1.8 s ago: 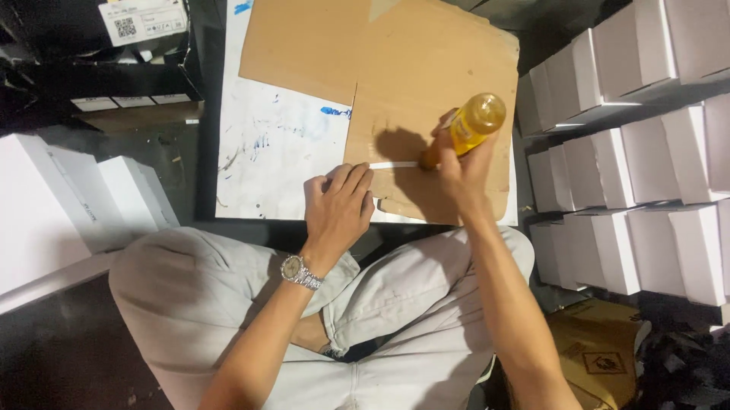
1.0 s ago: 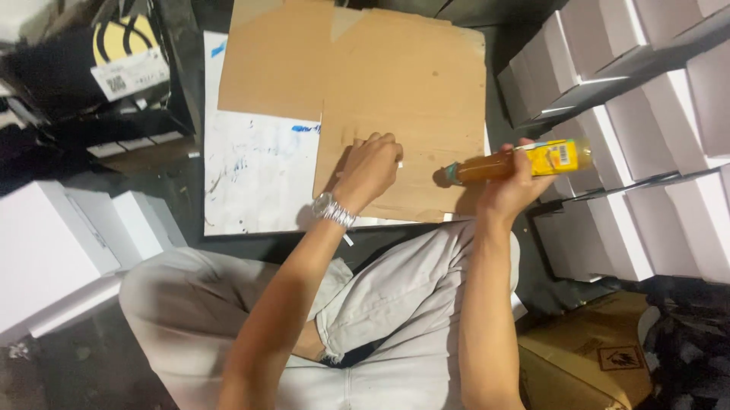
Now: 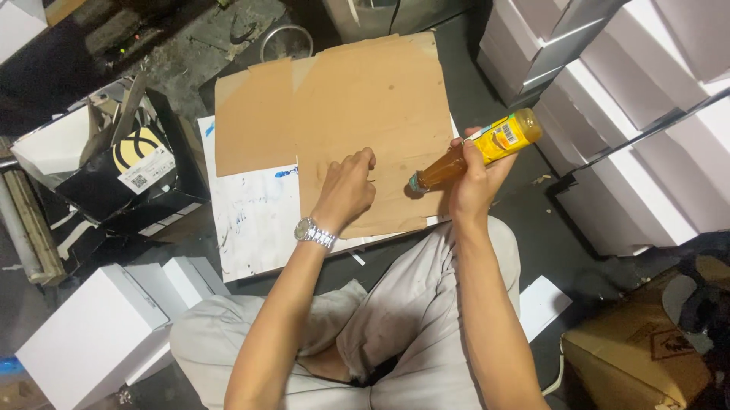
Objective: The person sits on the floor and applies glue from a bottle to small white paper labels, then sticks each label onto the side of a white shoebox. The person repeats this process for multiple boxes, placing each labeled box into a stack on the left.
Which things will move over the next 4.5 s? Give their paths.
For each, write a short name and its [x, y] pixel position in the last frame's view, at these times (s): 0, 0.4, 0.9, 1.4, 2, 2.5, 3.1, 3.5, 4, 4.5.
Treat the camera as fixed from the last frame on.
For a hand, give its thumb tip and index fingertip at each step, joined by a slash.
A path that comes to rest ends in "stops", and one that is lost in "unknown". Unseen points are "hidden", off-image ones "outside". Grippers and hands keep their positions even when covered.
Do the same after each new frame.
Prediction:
amber glue bottle with yellow label: [477, 151] [476, 152] [476, 153] [474, 151] [317, 184] [318, 163] [326, 161] [318, 151] [386, 115] [437, 105]
white paper label strip: hidden hidden hidden [336, 219] [325, 233] [317, 219] [331, 214] [331, 210] [323, 239] [342, 172]
left hand: [363, 187]/[371, 170] [368, 182]/[377, 177] [355, 152]/[356, 152] [349, 246]/[352, 242] [336, 255]/[337, 252] [320, 240]/[314, 233] [337, 234]/[306, 219] [334, 233]/[309, 222] [323, 254]/[325, 258] [342, 188]/[328, 170]
right hand: [464, 141]/[494, 131] [461, 142]/[493, 132] [464, 142]/[494, 133] [459, 144]/[493, 133] [301, 199]/[297, 182] [302, 174]/[298, 159] [309, 171]/[308, 150] [302, 159]/[307, 141] [362, 119]/[393, 83] [414, 104]/[451, 70]

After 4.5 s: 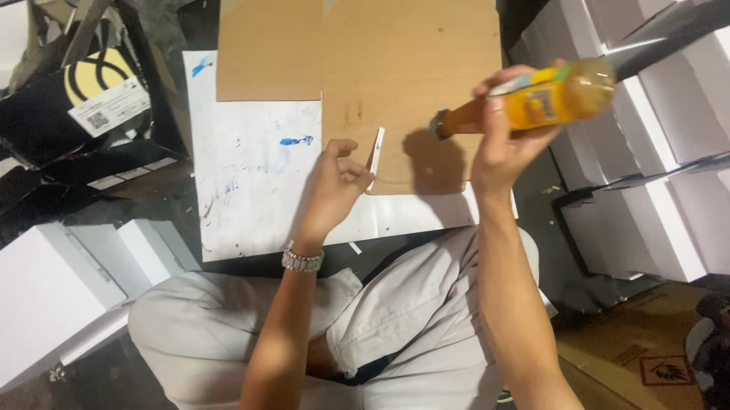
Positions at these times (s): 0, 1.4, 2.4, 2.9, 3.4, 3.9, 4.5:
amber glue bottle with yellow label: [525, 102] [396, 101] [373, 120] [381, 113] [398, 101] [397, 107] [370, 131]
white paper label strip: [375, 157] [364, 168] [361, 173] [360, 172] [362, 171] [363, 170] [356, 183]
left hand: [371, 175]/[355, 150] [344, 194]/[340, 172] stops
right hand: [495, 95]/[557, 64] [376, 106]/[387, 80] [369, 131]/[372, 93] [370, 124]/[377, 93] [380, 105]/[394, 75] [388, 130]/[388, 84] [364, 131]/[369, 107]

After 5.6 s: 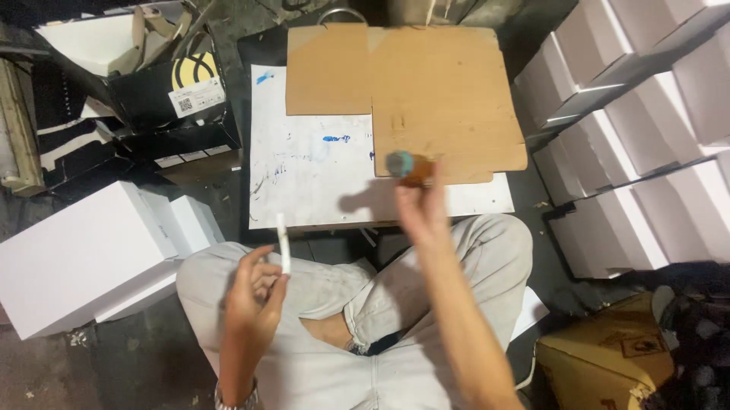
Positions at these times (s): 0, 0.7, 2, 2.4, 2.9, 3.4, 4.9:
amber glue bottle with yellow label: [413, 170] [313, 163] [318, 192] [318, 192] [318, 192] [308, 196] [250, 118]
white paper label strip: [283, 244] [202, 307] [235, 345] [266, 367] [263, 335] [218, 391] [218, 336]
left hand: [287, 282]/[274, 252] [210, 343]/[189, 318] [233, 382]/[315, 320] [263, 406]/[373, 352] [279, 376]/[340, 323] outside/[295, 342] [218, 355]/[265, 306]
right hand: [440, 157]/[425, 158] [321, 147]/[329, 146] [336, 314]/[327, 293] [354, 328]/[346, 317] outside [350, 191]/[324, 166] [252, 147]/[262, 118]

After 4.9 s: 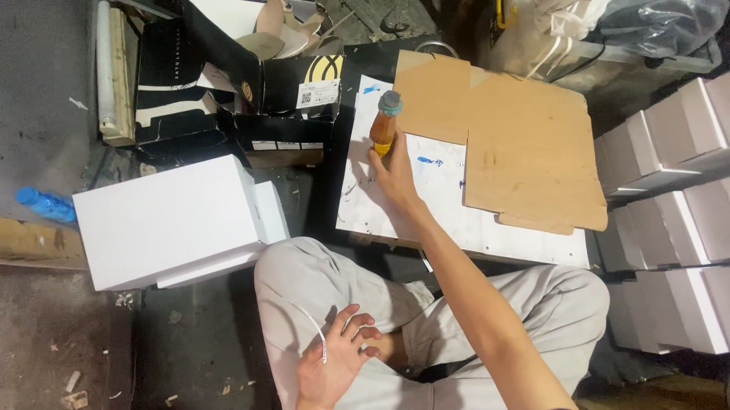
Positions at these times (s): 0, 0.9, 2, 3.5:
white paper label strip: [316, 327] [342, 344] [359, 356] hidden
white shoebox: [709, 117] outside outside [445, 152]
left hand: [322, 347]/[359, 307] [342, 344]/[372, 305] [363, 370]/[388, 323] [368, 357]/[387, 320]
right hand: [371, 150]/[385, 126] outside [728, 407]/outside [470, 103]/[474, 88]

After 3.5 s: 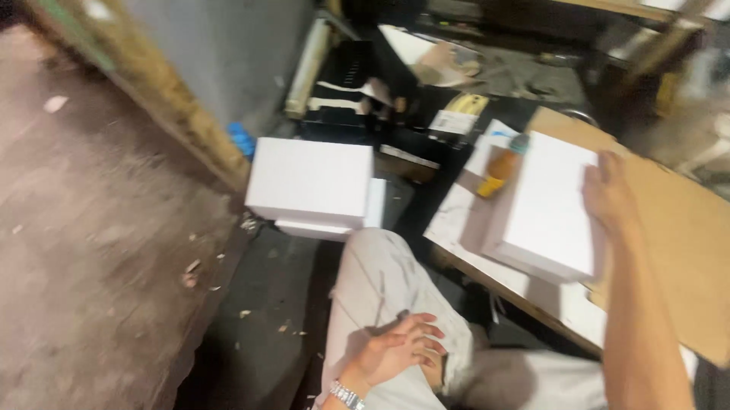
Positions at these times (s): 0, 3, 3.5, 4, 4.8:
right hand: [591, 167]/[600, 156] [431, 390]/[430, 376] [461, 392]/[460, 386] outside outside

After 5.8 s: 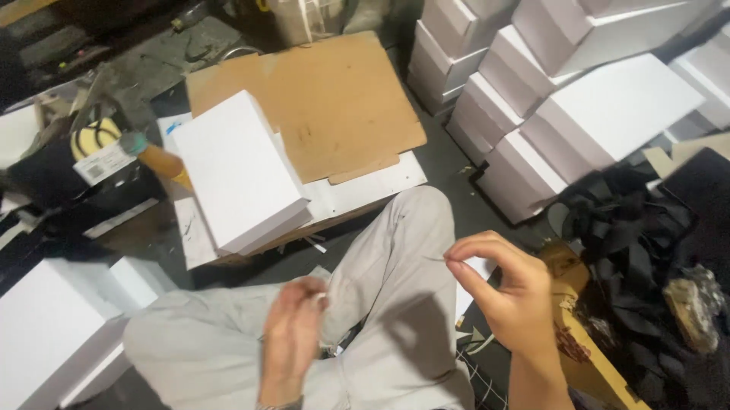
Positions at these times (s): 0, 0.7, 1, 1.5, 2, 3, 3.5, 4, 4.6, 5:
white paper label strip: [437, 259] [387, 234] [400, 228] [424, 218] [392, 190] [324, 138] [329, 130] [328, 133] [334, 195] [326, 199]
white shoebox: [240, 173] [240, 173] [237, 171] [237, 171] [245, 175] [250, 175] [262, 207] [253, 209] [261, 205] [257, 199]
left hand: [303, 292]/[312, 286] [284, 251]/[257, 227] [296, 221]/[287, 192] [271, 215]/[292, 195] [271, 119]/[244, 103] [276, 239]/[217, 216] [309, 264]/[246, 223] [297, 249]/[261, 191] [310, 246]/[246, 195] [314, 243]/[258, 201]
right hand: [450, 261]/[453, 264] [422, 236]/[423, 230] [434, 235]/[438, 224] [444, 236]/[452, 213] [428, 205]/[439, 183] [320, 162]/[333, 142] [339, 158]/[355, 138] [353, 154]/[363, 135] [357, 173]/[367, 162] [370, 174]/[379, 166]

